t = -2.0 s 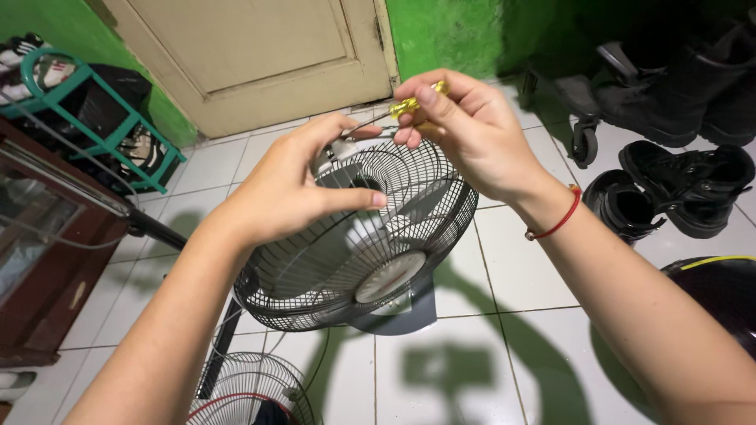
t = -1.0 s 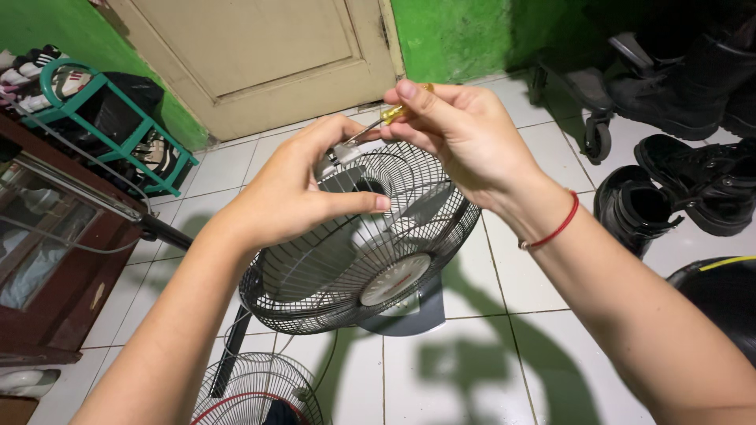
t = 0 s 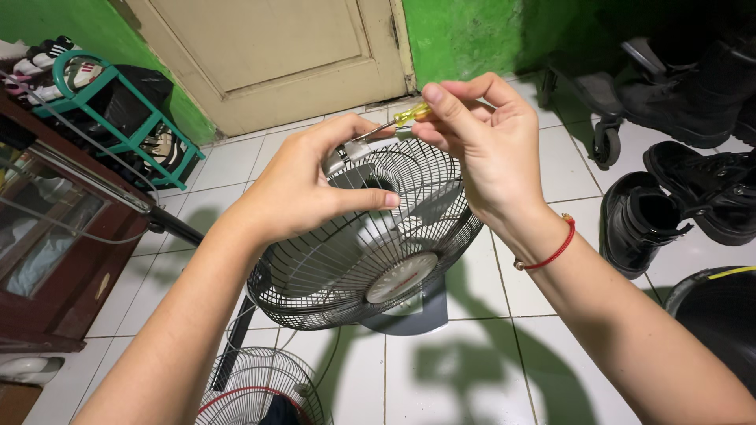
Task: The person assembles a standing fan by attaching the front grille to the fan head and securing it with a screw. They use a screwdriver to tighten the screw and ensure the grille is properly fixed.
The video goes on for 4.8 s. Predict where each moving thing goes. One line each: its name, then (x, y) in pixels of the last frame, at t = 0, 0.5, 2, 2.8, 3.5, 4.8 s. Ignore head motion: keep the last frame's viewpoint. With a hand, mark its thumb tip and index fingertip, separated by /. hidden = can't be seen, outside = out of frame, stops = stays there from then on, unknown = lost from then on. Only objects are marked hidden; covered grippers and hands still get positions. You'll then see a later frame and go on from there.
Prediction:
left hand: (394, 208)/(385, 141) (394, 210)/(388, 140) (389, 215)/(384, 143) (392, 213)/(382, 142) (389, 213)/(381, 140) (395, 211)/(340, 117)
right hand: (437, 90)/(443, 92) (447, 88)/(444, 86) (435, 81)/(433, 90) (429, 85)/(435, 91) (430, 83)/(441, 85) (406, 101)/(412, 90)

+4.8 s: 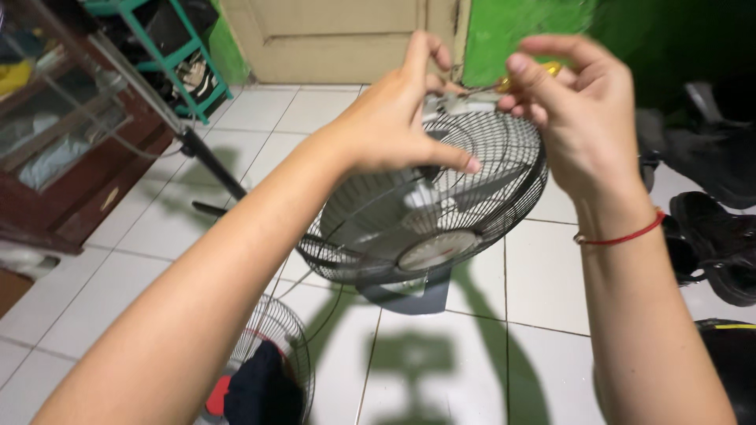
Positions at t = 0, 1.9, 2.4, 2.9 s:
right hand: (516, 63)/(520, 55) (492, 147)/(486, 138) (419, 391)/(417, 384) (375, 340)/(370, 328)

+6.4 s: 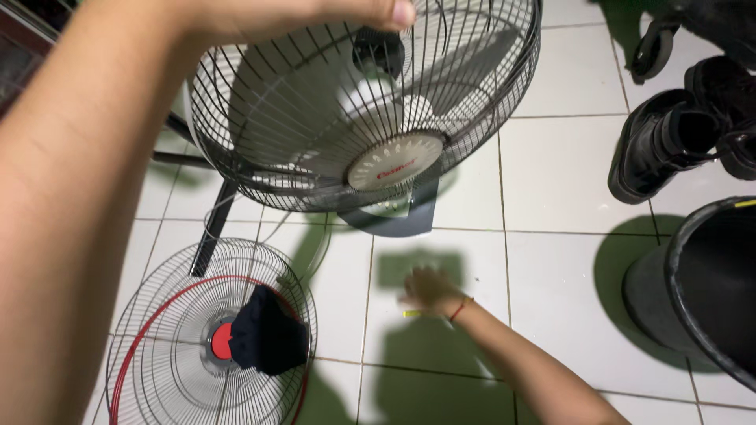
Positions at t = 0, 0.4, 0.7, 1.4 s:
yellow-handled screwdriver: (416, 313) (417, 309) (431, 214) outside
right hand: (424, 298)/(422, 297) (428, 309)/(431, 307) (452, 233)/(426, 208) outside

